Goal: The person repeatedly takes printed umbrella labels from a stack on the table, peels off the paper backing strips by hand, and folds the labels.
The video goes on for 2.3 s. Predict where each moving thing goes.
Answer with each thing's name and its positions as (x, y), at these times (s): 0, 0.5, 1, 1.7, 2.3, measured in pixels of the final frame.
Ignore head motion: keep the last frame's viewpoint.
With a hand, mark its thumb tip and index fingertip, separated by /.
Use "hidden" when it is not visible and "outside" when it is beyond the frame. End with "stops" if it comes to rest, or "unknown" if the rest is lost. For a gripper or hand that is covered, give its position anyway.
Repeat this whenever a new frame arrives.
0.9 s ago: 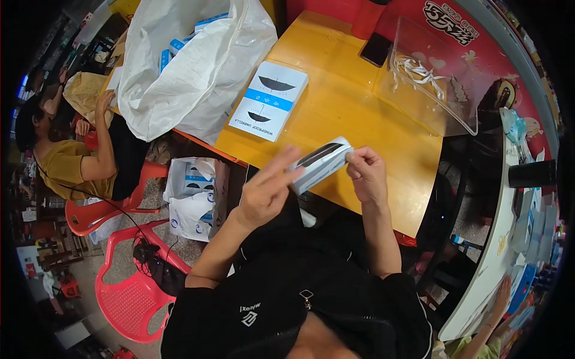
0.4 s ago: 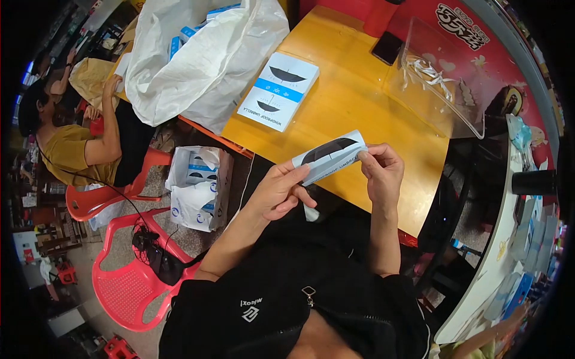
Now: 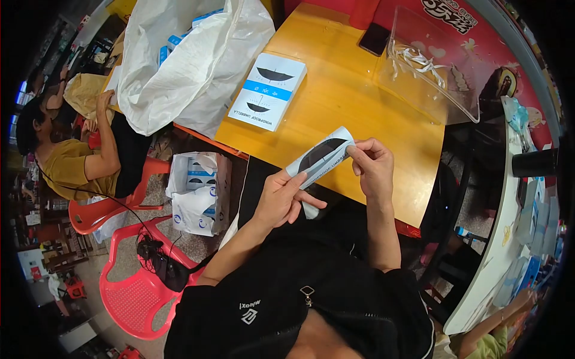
curled printed umbrella label: (320, 157) (315, 156) (311, 158) stops
left hand: (301, 173)/(316, 166) (306, 176)/(309, 166) (298, 171)/(305, 165) (292, 168)/(301, 164) (289, 169)/(299, 164)
right hand: (351, 147)/(355, 149) (344, 151)/(349, 153) (340, 150)/(340, 149) (338, 148)/(338, 147) (336, 151)/(335, 150)

